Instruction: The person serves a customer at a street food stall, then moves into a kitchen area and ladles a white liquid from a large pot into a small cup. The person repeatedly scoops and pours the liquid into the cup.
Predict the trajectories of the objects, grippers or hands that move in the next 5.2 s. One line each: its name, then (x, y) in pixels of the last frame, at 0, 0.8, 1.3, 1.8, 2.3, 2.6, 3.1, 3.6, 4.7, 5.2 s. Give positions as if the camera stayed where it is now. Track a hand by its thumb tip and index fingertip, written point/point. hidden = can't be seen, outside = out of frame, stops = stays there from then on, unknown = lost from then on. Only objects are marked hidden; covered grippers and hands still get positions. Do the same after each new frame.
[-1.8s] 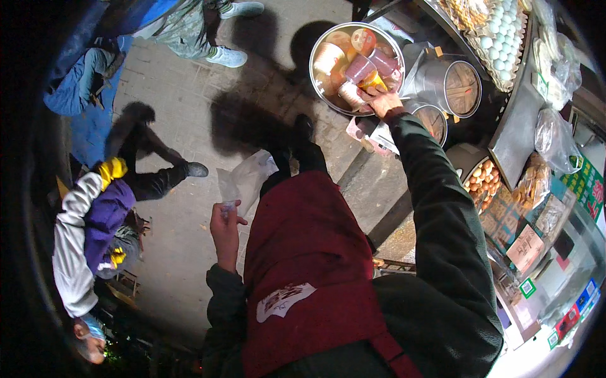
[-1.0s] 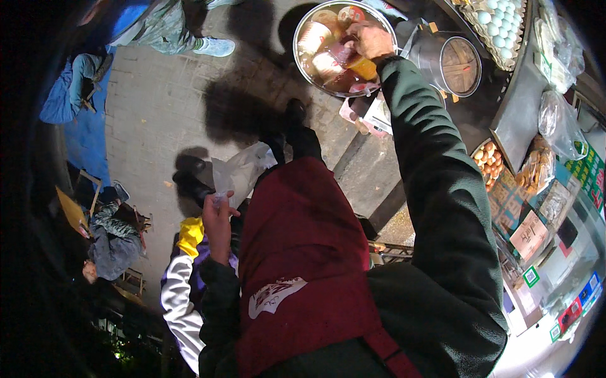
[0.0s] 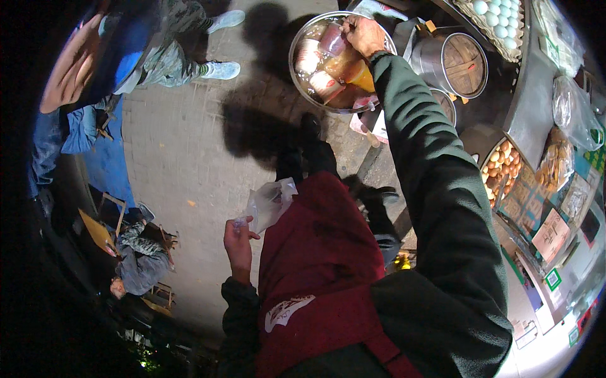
clear plastic bag: (269, 204) (273, 200) (267, 205) (268, 195) (273, 137) (284, 113) (333, 207) (356, 278) (246, 222) (192, 222)
white cup with red lid: hidden hidden hidden (344, 67) (366, 68) (341, 143) (323, 209) hidden hidden (203, 217)
left hand: (243, 221)/(246, 220) (249, 218)/(251, 219) (244, 223)/(246, 224) (250, 214)/(251, 214) (257, 158)/(253, 154) (269, 156)/(266, 156) (300, 228)/(312, 221) (334, 334)/(348, 320) (229, 234)/(228, 232) (175, 243)/(176, 234)
right hand: (343, 29)/(344, 24) (330, 73)/(334, 73) (342, 72)/(343, 71) (372, 80)/(351, 61) (378, 72)/(386, 68) (372, 139)/(373, 139) (444, 189)/(417, 189) (343, 251)/(381, 233) (247, 253)/(236, 239) (337, 102)/(342, 101)

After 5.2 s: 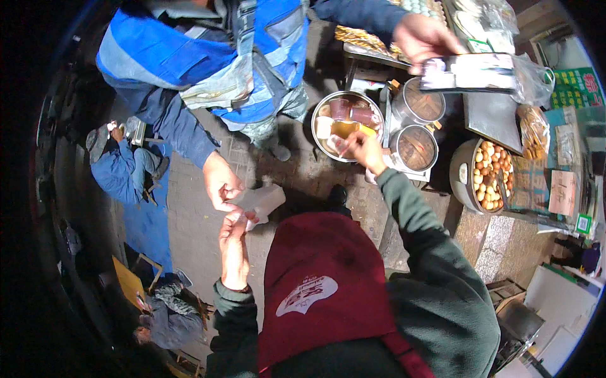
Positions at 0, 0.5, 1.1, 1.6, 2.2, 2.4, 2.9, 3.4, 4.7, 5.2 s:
clear plastic bag: (258, 203) (228, 192) (242, 178) (259, 172) (259, 163) (257, 169) (255, 177) (252, 174) hidden hidden
white cup with red lid: (266, 199) (237, 188) (250, 173) (268, 168) (267, 162) (264, 168) (262, 177) (258, 177) hidden hidden
purple drink cup: (340, 109) (341, 109) (343, 123) (343, 128) (343, 128) (343, 128) (343, 128) hidden hidden hidden
left hand: (241, 216)/(243, 213) (209, 208)/(209, 204) (222, 193)/(223, 189) (230, 177)/(230, 170) (229, 158)/(229, 151) (235, 163)/(235, 154) (231, 168)/(231, 161) (221, 164)/(223, 158) (515, 283)/(515, 280) (533, 291)/(532, 287)
right hand: (345, 143)/(349, 143) (334, 105)/(351, 95) (343, 132)/(349, 123) (362, 167)/(364, 168) (386, 219)/(384, 218) (371, 238)/(372, 235) (358, 266)/(358, 265) (363, 276)/(358, 282) (468, 284)/(464, 287) (496, 293)/(494, 291)

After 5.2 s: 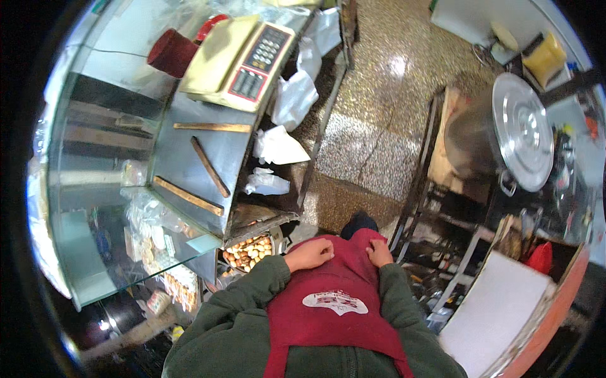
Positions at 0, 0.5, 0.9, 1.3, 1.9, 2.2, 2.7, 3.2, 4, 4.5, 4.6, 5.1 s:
left hand: (333, 254)/(329, 253) (332, 179)/(324, 174) (381, 54)/(377, 47) (407, 26)/(406, 22) outside outside outside outside outside outside outside outside
right hand: (365, 248)/(369, 240) (381, 206)/(384, 204) (411, 135)/(412, 135) (422, 83)/(422, 86) (443, 48)/(441, 55) (449, 13)/(449, 20) outside outside outside outside outside outside

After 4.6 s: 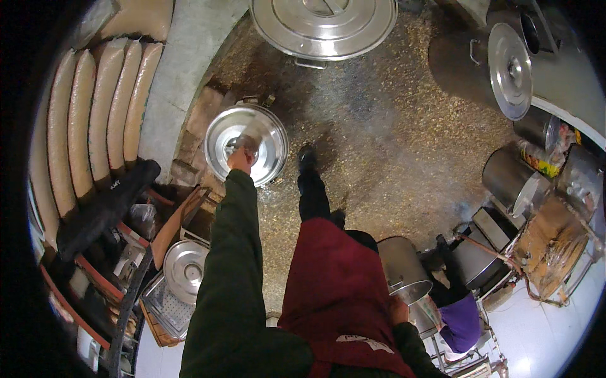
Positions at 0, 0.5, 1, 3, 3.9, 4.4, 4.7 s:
large steel pot lid: (510, 71) (510, 71) (510, 71) (510, 71) (501, 77) (518, 82) (562, 123)
translucent plastic jug: hidden outside outside outside outside (491, 11) (483, 27)
left hand: (239, 144)/(243, 147) (262, 169)/(262, 166) (355, 113)/(351, 113) outside outside (493, 33)/(492, 41) (478, 49)/(476, 61)
right hand: (388, 300)/(389, 298) (416, 250)/(414, 248) (481, 126)/(476, 121) (526, 20)/(525, 21) (496, 82)/(505, 80) (519, 87)/(522, 85) (560, 128)/(560, 122)

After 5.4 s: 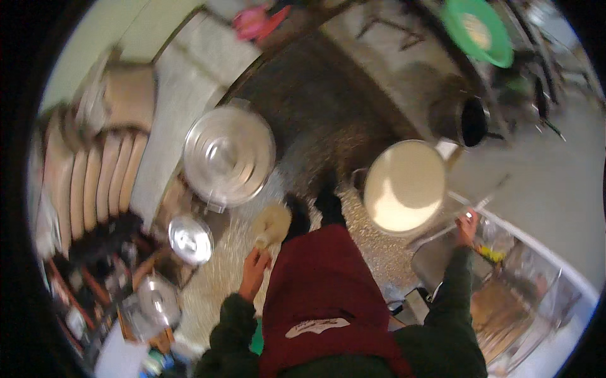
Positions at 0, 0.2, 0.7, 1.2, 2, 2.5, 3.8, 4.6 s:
large steel pot lid: (461, 219) (454, 191) (463, 126) (469, 28) (477, 25) stops
translucent plastic jug: (271, 225) (266, 213) (285, 119) (341, 53) (408, 26) (400, 40) (424, 210) (405, 191)
long steel ladle: (549, 128) (549, 128) (549, 128) (549, 128) (543, 121) (583, 166) (411, 222) (421, 203)
left hand: (266, 251)/(268, 255) (256, 237)/(261, 242) (267, 141)/(271, 149) (324, 58)/(322, 72) (394, 19)/(391, 25) (387, 33)/(376, 40) (439, 213)/(423, 205) (410, 180)/(400, 184)
right hand: (461, 215)/(468, 207) (458, 196)/(466, 191) (473, 125)/(482, 126) (472, 22)/(481, 25) (545, 132)/(543, 137) (576, 191)/(579, 189) (373, 279)/(387, 275) (392, 231)/(402, 226)

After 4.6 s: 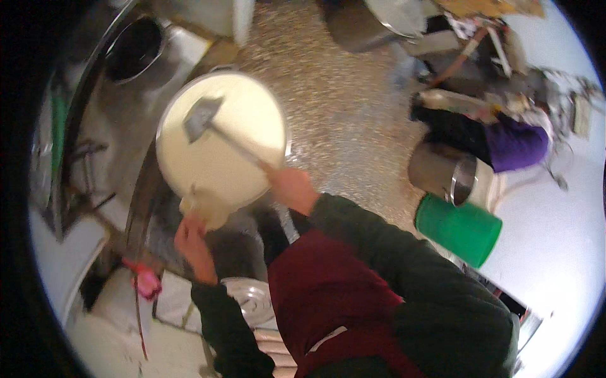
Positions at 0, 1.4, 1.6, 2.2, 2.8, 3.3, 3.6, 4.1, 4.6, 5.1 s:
translucent plastic jug: (205, 208) (224, 209) (193, 212) (199, 220) (218, 262) (216, 253) (214, 231) (173, 211) (202, 228) (220, 261)
long steel ladle: (227, 140) (273, 185) (270, 185) (236, 143) (214, 127) (239, 156) (255, 183) (250, 180) (223, 141) (221, 134)
left hand: (189, 214)/(199, 224) (226, 189)/(218, 201) (229, 170)/(216, 180) (195, 211)/(201, 225) (221, 263)/(231, 277) (211, 248)/(221, 261) (211, 198)/(211, 215) (204, 169)/(194, 182) (199, 224)/(207, 235) (225, 259)/(231, 271)
right hand: (272, 181)/(265, 161) (317, 223)/(308, 203) (330, 235)/(322, 218) (300, 204)/(292, 184) (242, 134)/(236, 128) (254, 168)/(247, 156) (289, 210)/(279, 191) (325, 233)/(315, 217) (287, 194)/(275, 173) (244, 145)/(236, 134)

